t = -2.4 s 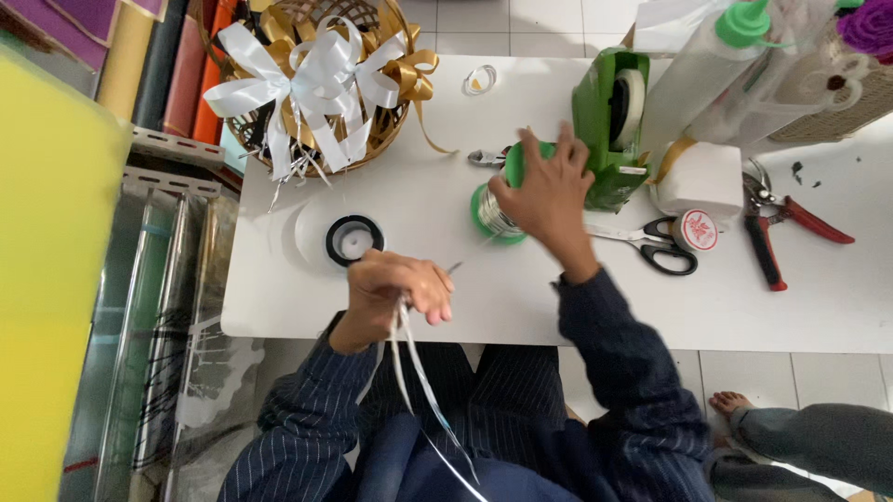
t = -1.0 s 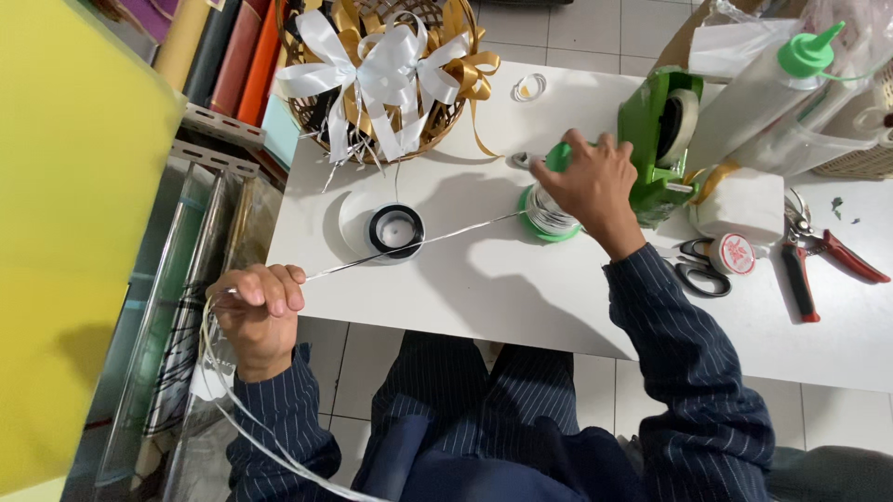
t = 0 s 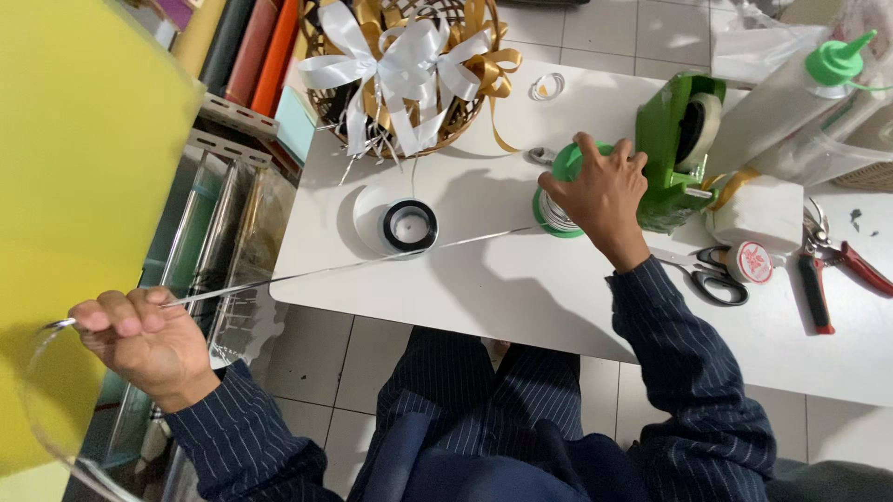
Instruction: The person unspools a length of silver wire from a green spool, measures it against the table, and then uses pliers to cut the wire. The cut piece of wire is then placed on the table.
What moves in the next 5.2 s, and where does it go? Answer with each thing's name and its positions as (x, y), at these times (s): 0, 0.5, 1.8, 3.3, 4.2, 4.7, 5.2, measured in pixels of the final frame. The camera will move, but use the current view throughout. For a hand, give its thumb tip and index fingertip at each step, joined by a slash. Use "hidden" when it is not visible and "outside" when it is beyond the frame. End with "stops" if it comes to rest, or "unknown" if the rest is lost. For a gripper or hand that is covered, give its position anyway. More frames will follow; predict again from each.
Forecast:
length of silver wire: (160, 304) (264, 262) (393, 260) (334, 282) (328, 236) (331, 271) (340, 287)
left hand: (118, 311)/(105, 323) (211, 267)/(237, 268) (366, 282)/(385, 273) (241, 270)/(252, 266) (189, 342)/(174, 230) (161, 304)/(191, 230) (165, 272)/(215, 287)
right hand: (541, 187)/(574, 150) (535, 155)/(536, 128) (438, 273)/(420, 282) (405, 310)/(388, 315) (432, 257)/(445, 272) (429, 330)/(446, 314) (463, 314)/(456, 316)

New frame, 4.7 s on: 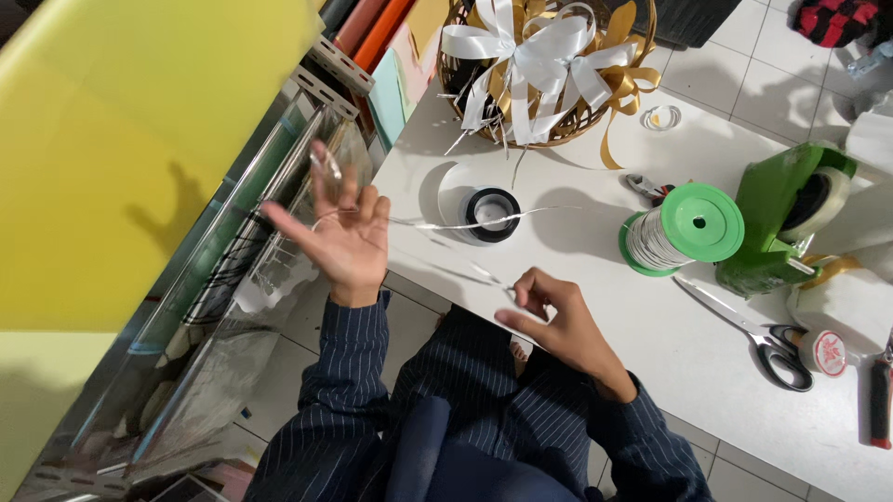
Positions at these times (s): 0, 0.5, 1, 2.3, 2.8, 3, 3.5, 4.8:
length of silver wire: (426, 237) (428, 255) (447, 241) (414, 220) (415, 219) (411, 219) (447, 246) (690, 385)
left hand: (270, 220)/(314, 160) (274, 192)/(312, 220) (290, 191)/(312, 225) (203, 217)/(255, 238) (200, 217)/(245, 230) (192, 227)/(242, 235) (238, 188)/(281, 215) (638, 247)/(639, 261)
right hand: (498, 321)/(519, 311) (540, 316)/(533, 316) (567, 274)/(566, 275) (539, 228)/(530, 226) (545, 227)/(539, 226) (540, 230)/(531, 229) (573, 296)/(568, 302) (740, 433)/(728, 436)

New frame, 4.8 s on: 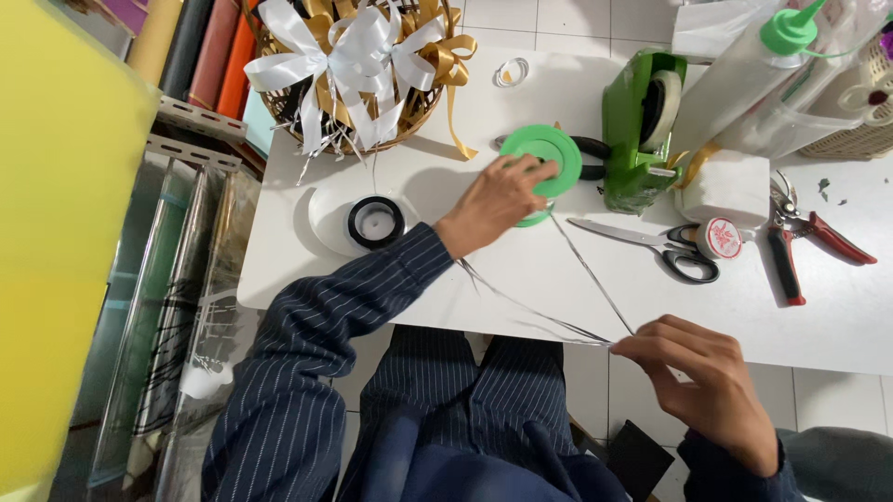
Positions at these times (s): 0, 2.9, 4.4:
green wire spool: (539, 170) (502, 180) (502, 180)
length of silver wire: (575, 323) (708, 338) (669, 315)
left hand: (517, 203)/(521, 216) (445, 165)/(483, 161) (661, 334)/(630, 349)
right hand: (628, 351)/(616, 359) (854, 449)/(841, 425) (673, 334)/(682, 328)

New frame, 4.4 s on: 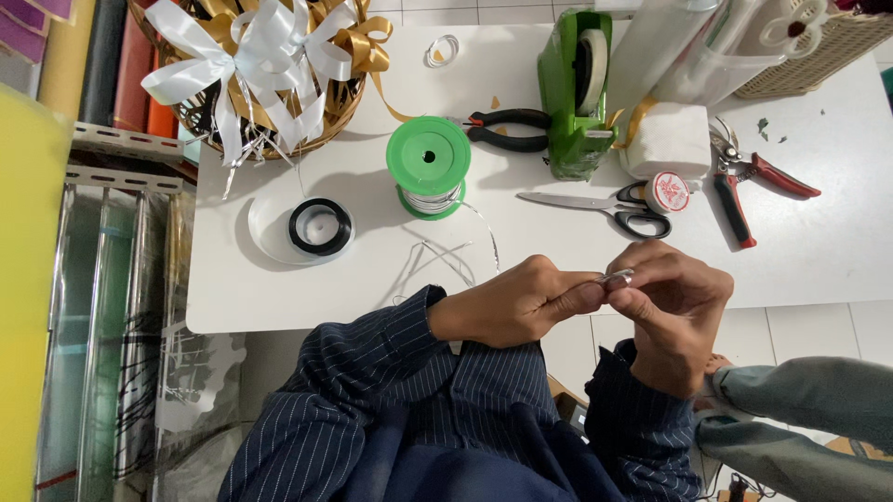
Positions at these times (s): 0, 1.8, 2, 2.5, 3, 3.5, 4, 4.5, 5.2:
length of silver wire: (607, 280) (524, 122) (429, 66) (335, 107) (277, 127) (284, 138) (283, 153) (279, 155) (241, 145)
black-handled cutting pliers: (500, 128) (500, 128) (500, 128) (489, 119) (462, 279) (442, 265) (443, 262) (443, 261) (448, 286)
left hand: (599, 302)/(576, 320) (488, 171)/(485, 199) (428, 142)/(444, 168) (389, 166)/(408, 192) (378, 177)/(383, 201) (385, 184)/(381, 205) (379, 186)/(382, 208) (378, 188)/(386, 211) (345, 186)/(360, 202)

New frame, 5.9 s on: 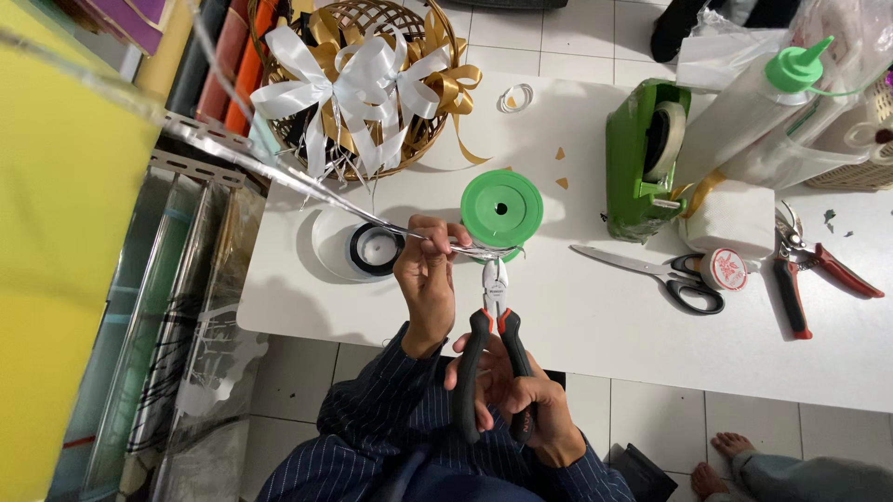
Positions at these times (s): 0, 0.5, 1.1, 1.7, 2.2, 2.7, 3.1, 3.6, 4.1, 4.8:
length of silver wire: (342, 205) (345, 215) (341, 203) (459, 215) (517, 306) (518, 273) (489, 265) (490, 266) (498, 273) (503, 283)
black-handled cutting pliers: (494, 342) (496, 341) (524, 343) (559, 275) (577, 291) (577, 291) (566, 276) (584, 306) (512, 353) (555, 338)
left hand: (431, 243)/(448, 259) (438, 251)/(453, 268) (434, 244)/(430, 262) (463, 296)/(474, 318) (486, 355)/(487, 373) (515, 288)/(520, 310) (482, 280)/(493, 305) (472, 288)/(488, 297) (484, 294)/(495, 288) (483, 302)/(501, 304)
right hand: (512, 417)/(456, 358) (516, 412)/(463, 362) (528, 408)/(502, 357) (548, 300)/(576, 270) (504, 320)/(490, 342) (478, 344)/(483, 360) (554, 314)/(592, 272) (580, 373)/(566, 298) (523, 427)/(479, 348) (559, 415)/(524, 338)

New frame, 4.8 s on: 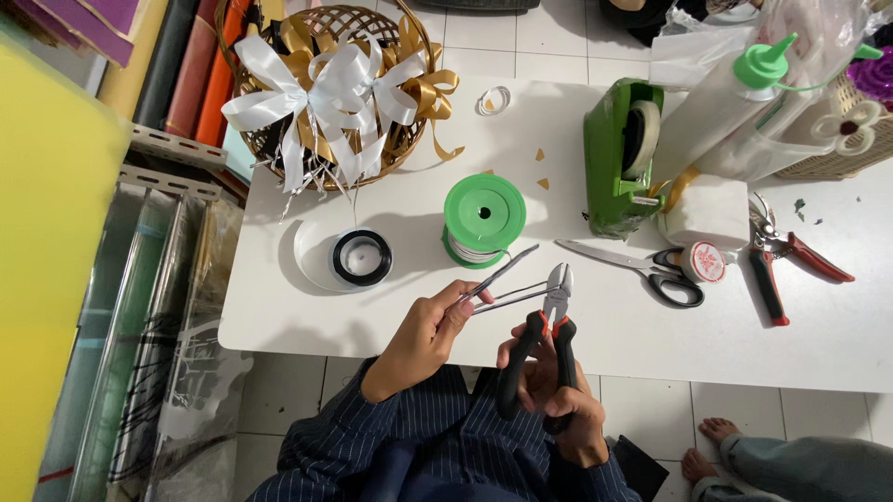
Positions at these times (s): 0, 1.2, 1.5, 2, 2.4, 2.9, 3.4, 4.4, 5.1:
length of silver wire: (491, 287) (467, 291) (467, 282) (461, 274) (467, 278) (477, 288) (474, 293) (490, 280) (503, 292)
black-handled cutting pliers: (546, 340) (551, 368) (552, 354) (539, 348) (548, 349) (555, 344) (564, 357) (516, 353) (523, 343)
left hand: (472, 308)/(490, 308) (444, 305)/(467, 307) (441, 297)/(465, 294) (438, 291)/(462, 295) (443, 295)/(462, 296) (446, 300)/(468, 297) (441, 300)/(456, 307) (470, 298)/(484, 285) (479, 315)/(506, 306)
right hand: (552, 417)/(514, 341) (571, 442)/(531, 383) (581, 424)/(517, 360) (579, 429)/(506, 345) (580, 431)/(509, 352) (579, 416)/(515, 362) (601, 440)/(532, 374) (524, 433)/(484, 349) (532, 431)/(489, 336)

